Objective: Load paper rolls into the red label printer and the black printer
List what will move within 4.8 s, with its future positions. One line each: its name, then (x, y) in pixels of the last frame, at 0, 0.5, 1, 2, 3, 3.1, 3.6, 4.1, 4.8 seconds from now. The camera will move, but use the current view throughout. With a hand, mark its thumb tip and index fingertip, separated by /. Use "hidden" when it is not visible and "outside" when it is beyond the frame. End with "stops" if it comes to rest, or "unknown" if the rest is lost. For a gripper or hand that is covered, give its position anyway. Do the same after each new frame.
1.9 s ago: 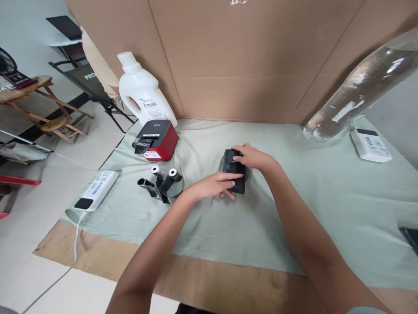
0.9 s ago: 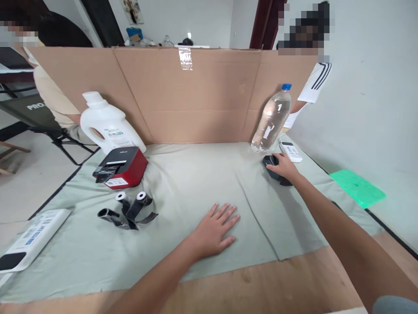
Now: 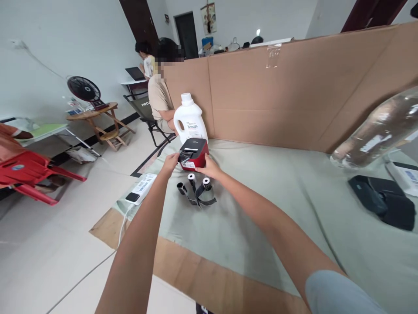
red label printer: (193, 154) (222, 150) (281, 188) stops
left hand: (180, 151)/(181, 155) (209, 152)/(211, 154) (261, 194)/(258, 185) (264, 205)/(262, 192) (267, 207)/(267, 200) (267, 207)/(267, 200) (267, 207)/(267, 198) stops
right hand: (195, 168)/(204, 152) (222, 166)/(228, 148) (275, 208)/(295, 182) (275, 215)/(296, 186) (275, 217)/(302, 186) (276, 217)/(302, 186) (276, 215)/(300, 185) (276, 216)/(303, 185) (277, 215)/(293, 189)

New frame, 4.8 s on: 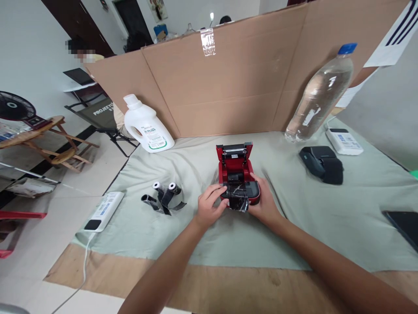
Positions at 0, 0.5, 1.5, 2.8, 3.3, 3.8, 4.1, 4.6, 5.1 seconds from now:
black paper roll with crinkled tail: hidden hidden (232, 175) (164, 155) (169, 170) stops
black paper roll with white core: (158, 190) (158, 190) (158, 190) (158, 190) (158, 190) (157, 184) (177, 171) (238, 173) (233, 174)
left hand: (226, 198)/(227, 188) (226, 198)/(227, 188) (226, 198)/(227, 188) (229, 197)/(230, 189) (230, 196)/(228, 193) (228, 197)/(228, 190) (224, 199)/(226, 188) (228, 201)/(225, 187) (230, 203)/(237, 196)
right hand: (240, 201)/(249, 174) (244, 199)/(251, 173) (238, 177)/(237, 175) (163, 156)/(160, 150) (159, 170)/(158, 158) (159, 186)/(157, 182) (180, 169)/(181, 160) (244, 168)/(240, 169) (240, 173)/(236, 170)

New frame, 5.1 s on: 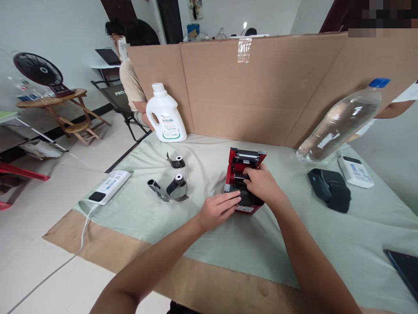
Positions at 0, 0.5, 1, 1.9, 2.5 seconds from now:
left hand: (234, 206)/(243, 200) (235, 207)/(243, 204) (237, 208)/(244, 207) (240, 205)/(235, 183) (238, 204)/(231, 178)
right hand: (247, 180)/(243, 176) (263, 156)/(261, 160) (255, 176)/(255, 171) (257, 187)/(257, 171) (259, 185)/(258, 172)

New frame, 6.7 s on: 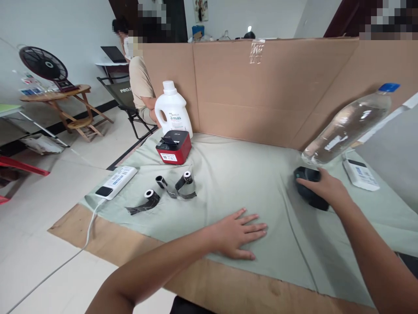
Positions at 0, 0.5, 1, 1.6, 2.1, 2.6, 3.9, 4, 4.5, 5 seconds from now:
black portable printer: (310, 187) (240, 180) (240, 181) (239, 181) (240, 181) (240, 180) (240, 181) (240, 181) (241, 179) (241, 176)
left hand: (257, 260)/(269, 233) (256, 268)/(269, 238) (257, 252)/(267, 237) (226, 177)/(230, 167) (221, 183)/(232, 172) (222, 181)/(233, 172) stops
right hand: (296, 176)/(314, 167) (229, 173)/(243, 165) (242, 167)/(244, 164) (249, 172)/(246, 165) (248, 172)/(246, 163) (248, 172)/(247, 163) (250, 177)/(249, 162) (251, 175)/(249, 163) (251, 161)/(252, 164) (243, 175)/(245, 171)

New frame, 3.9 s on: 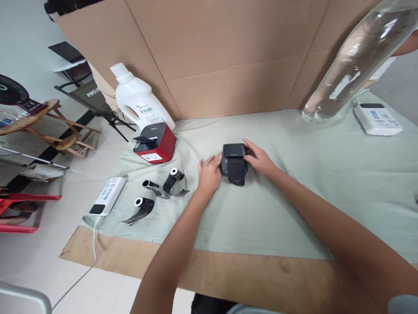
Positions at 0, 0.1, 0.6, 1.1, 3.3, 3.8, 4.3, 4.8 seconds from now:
black paper roll with white core: (173, 177) (173, 177) (173, 177) (173, 177) (169, 182) (179, 181) (188, 146) (233, 150)
black paper roll with white core: hidden hidden (235, 152) (234, 150) (158, 170) stops
right hand: (244, 156)/(240, 139) (244, 154)/(240, 140) (242, 138)/(245, 140) (237, 155)/(239, 150) (172, 177)/(170, 176) (183, 181)/(185, 177) (199, 152)/(198, 148) (240, 147)/(238, 144)

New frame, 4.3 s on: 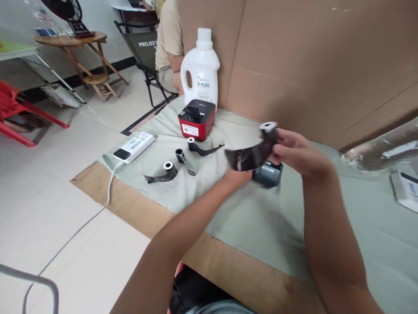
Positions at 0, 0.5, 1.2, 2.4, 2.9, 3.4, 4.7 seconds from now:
black portable printer: (268, 173) (275, 167) (281, 166) (301, 172) (384, 197) (387, 202) outside
red label printer: (197, 120) (197, 120) (197, 120) (197, 120) (197, 120) (197, 120) (252, 119)
black paper roll with white core: (266, 138) (274, 160) (274, 162) hidden hidden hidden hidden
left hand: (252, 167)/(259, 162) (249, 168)/(260, 158) (253, 181)/(277, 171) (267, 183)/(282, 181) (273, 198)/(281, 189) (272, 199)/(279, 188) (239, 126)/(235, 123)
right hand: (268, 148)/(258, 143) (279, 161)/(276, 157) (290, 143)/(283, 138) (255, 166)/(268, 152) (362, 183)/(375, 175) (366, 189)/(381, 181) (245, 140)/(266, 110)

